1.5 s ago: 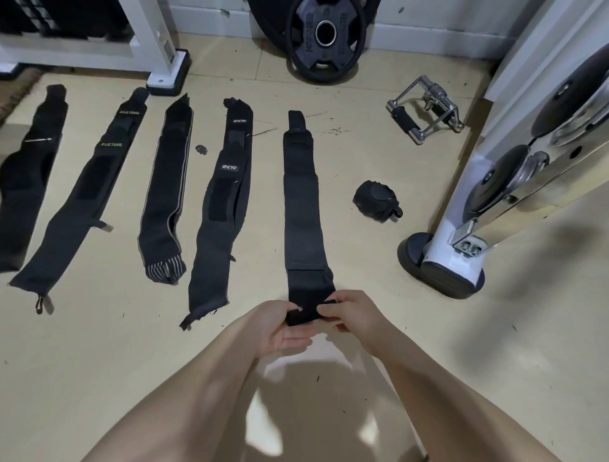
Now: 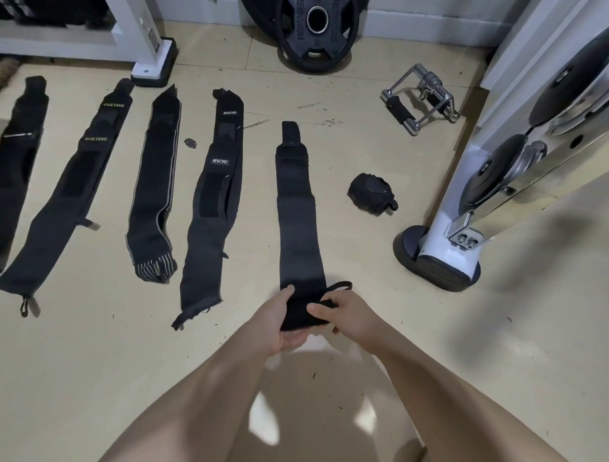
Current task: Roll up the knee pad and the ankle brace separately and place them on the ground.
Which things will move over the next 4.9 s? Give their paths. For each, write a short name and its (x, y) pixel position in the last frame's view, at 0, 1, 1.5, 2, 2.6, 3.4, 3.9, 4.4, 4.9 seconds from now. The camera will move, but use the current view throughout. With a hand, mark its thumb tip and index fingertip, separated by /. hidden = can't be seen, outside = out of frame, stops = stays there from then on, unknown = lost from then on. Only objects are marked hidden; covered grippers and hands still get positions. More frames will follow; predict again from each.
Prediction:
black wrap brace with a narrow velcro tab: (299, 233) (299, 239) (309, 251) (309, 256) (306, 261) (309, 275) (308, 293) (314, 287) (321, 260)
left hand: (298, 292)/(305, 304) (302, 315)/(306, 315) (317, 307)/(321, 311) (312, 325)/(318, 326) (300, 330)/(307, 322) (311, 332)/(322, 328) (312, 289)/(322, 301) (307, 302)/(315, 278) (309, 252)/(323, 236)
right hand: (309, 305)/(318, 318) (316, 303)/(315, 303) (334, 306)/(324, 307) (316, 306)/(316, 317) (320, 307)/(323, 313) (315, 331)/(315, 324) (314, 313)/(311, 319) (329, 302)/(329, 306) (342, 275)/(334, 289)

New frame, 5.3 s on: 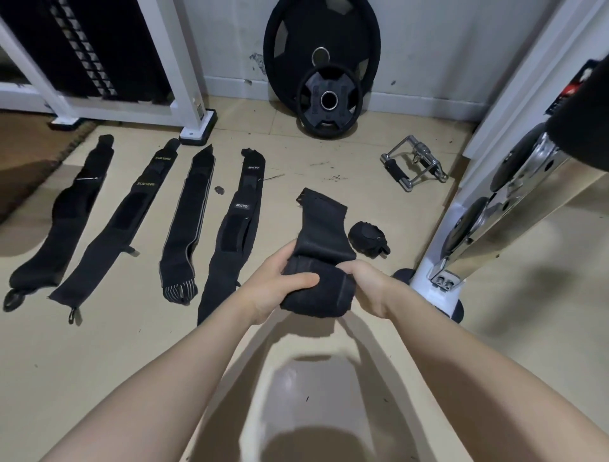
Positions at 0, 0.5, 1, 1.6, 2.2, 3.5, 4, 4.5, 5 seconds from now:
black wrap brace with a narrow velcro tab: (320, 269) (312, 261) (310, 252) (286, 256) (303, 250) (305, 255) (289, 265) (305, 249) (294, 240)
left hand: (320, 275)/(323, 244) (303, 245)/(309, 229) (291, 261)/(303, 249) (273, 267)/(290, 272) (307, 250)/(300, 225) (303, 227)/(300, 227) (283, 240)/(279, 239) (296, 231)/(302, 223) (286, 215)/(283, 220)
right hand: (327, 273)/(317, 273) (313, 232)/(305, 230) (310, 266)/(300, 244) (286, 286)/(279, 247) (303, 231)/(298, 237) (307, 231)/(298, 227) (277, 254)/(271, 236) (305, 225)/(290, 226) (300, 212)/(292, 210)

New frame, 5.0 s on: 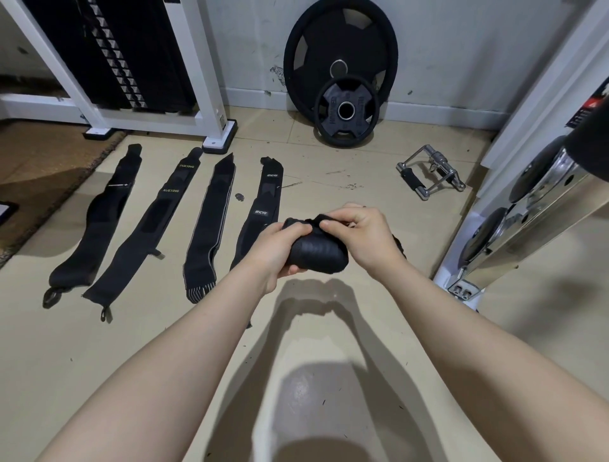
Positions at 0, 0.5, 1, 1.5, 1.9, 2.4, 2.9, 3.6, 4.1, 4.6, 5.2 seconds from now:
black wrap brace with a narrow velcro tab: (317, 249) (291, 235) (300, 247) (319, 234) (321, 235) (340, 239) (341, 253) (339, 258) stops
black wrap brace with white logos: (258, 222) (258, 222) (258, 222) (258, 222) (258, 222) (258, 222) (258, 222) (258, 222) (258, 222) (258, 222) (227, 234)
left hand: (310, 225)/(306, 229) (285, 216)/(294, 222) (297, 229)/(309, 240) (313, 212)/(310, 215) (340, 244)/(312, 217) (361, 243)/(328, 216) (345, 253)/(326, 230) (330, 271)/(319, 251) (232, 268)/(222, 253) (207, 316)/(213, 305) (214, 242)/(222, 238)
right hand: (323, 222)/(316, 220) (300, 240)/(292, 220) (327, 258)/(308, 234) (339, 216)/(347, 201) (325, 226)/(325, 228) (352, 235)/(346, 224) (341, 255)/(348, 242) (342, 259)/(353, 237) (287, 248)/(289, 239) (251, 318)/(255, 312) (232, 259)/(226, 248)

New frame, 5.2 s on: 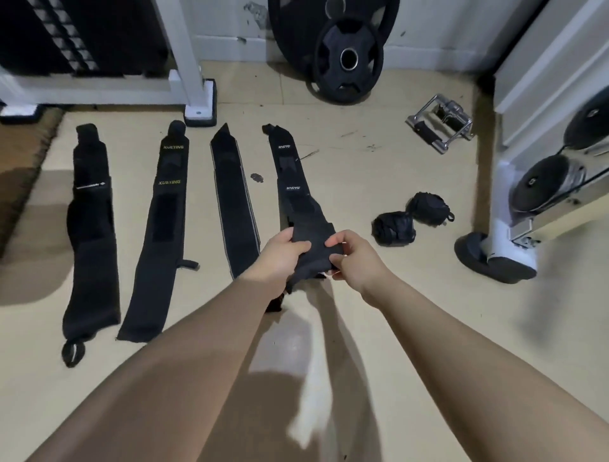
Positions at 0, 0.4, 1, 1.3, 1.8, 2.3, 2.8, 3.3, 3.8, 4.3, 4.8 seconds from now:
black wrap brace with white logos: (306, 229) (299, 210) (284, 221) (293, 221) (299, 239) (297, 242) (289, 245) (278, 240) (285, 264) (302, 281) (301, 272)
left hand: (307, 242)/(313, 235) (283, 226)/(287, 199) (231, 209)/(266, 217) (238, 202)/(275, 230) (270, 265)/(272, 280) (278, 260)/(281, 271) (282, 250)/(274, 243) (271, 249)/(278, 264) (277, 263)/(284, 260) (298, 292)/(296, 299) (305, 282)/(317, 285)
right hand: (337, 259)/(328, 248) (328, 235)/(310, 202) (282, 230)/(280, 220) (299, 237)/(297, 242) (320, 280)/(317, 283) (301, 268)/(307, 270) (295, 254)/(292, 245) (279, 287)/(261, 269) (292, 281)/(287, 287) (303, 286)/(302, 285) (309, 272)/(301, 263)

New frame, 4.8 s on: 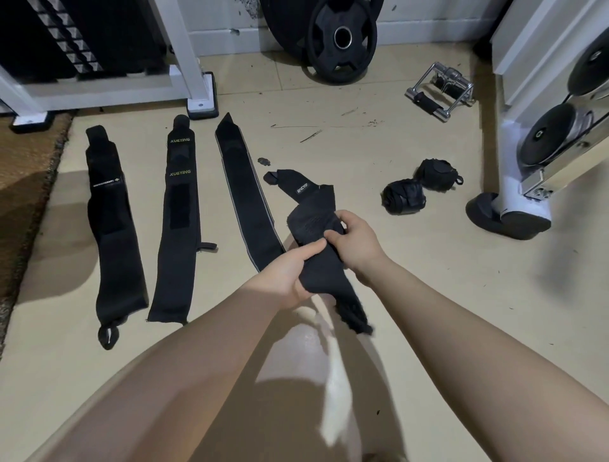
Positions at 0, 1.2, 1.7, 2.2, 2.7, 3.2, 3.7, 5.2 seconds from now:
black wrap brace with white logos: (318, 242) (297, 228) (307, 233) (294, 231) (299, 224) (277, 208) (270, 173) (292, 192)
left hand: (325, 242)/(337, 245) (286, 218)/(292, 205) (295, 216)/(319, 214) (286, 231)/(294, 223) (289, 240)/(305, 221) (277, 210)/(283, 198) (263, 173)/(275, 158) (275, 194)/(293, 175)
right hand: (328, 234)/(320, 225) (307, 228)/(305, 236) (321, 215)/(336, 203) (320, 250)/(307, 235) (304, 231)/(313, 215) (288, 209)/(291, 212) (290, 171)/(276, 163) (308, 195)/(300, 179)

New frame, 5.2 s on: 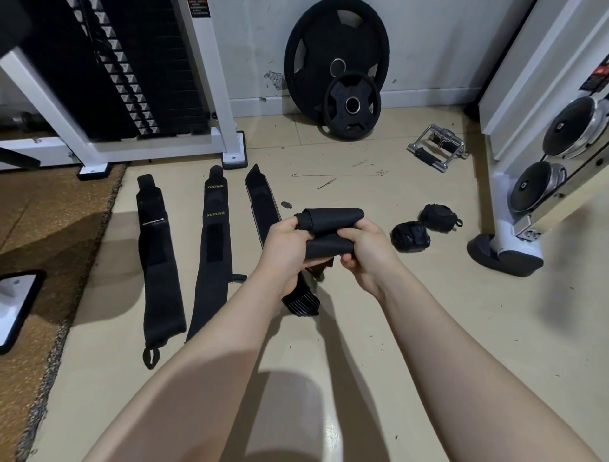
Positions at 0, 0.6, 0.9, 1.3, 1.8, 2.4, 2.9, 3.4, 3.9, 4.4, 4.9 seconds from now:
black wrap brace with white logos: (327, 232) (324, 225) (325, 225) (338, 218) (329, 226) (318, 219) (332, 222) (335, 239) (323, 229) (331, 225) (320, 223)
left hand: (315, 234)/(329, 220) (316, 224)/(320, 210) (314, 228)/(320, 214) (333, 226)/(337, 213) (317, 220)/(318, 226) (307, 231)/(311, 240) (329, 224)/(323, 201) (329, 243)/(332, 232) (311, 224)/(323, 231) (330, 228)/(337, 212) (309, 217)/(317, 226)
right hand: (339, 235)/(334, 223) (331, 233)/(321, 213) (333, 223)/(327, 207) (356, 225)/(351, 211) (338, 223)/(326, 213) (319, 242)/(312, 205) (337, 225)/(328, 207) (339, 241)/(326, 230) (325, 236)/(319, 209) (337, 226)/(329, 208) (320, 234)/(318, 208)

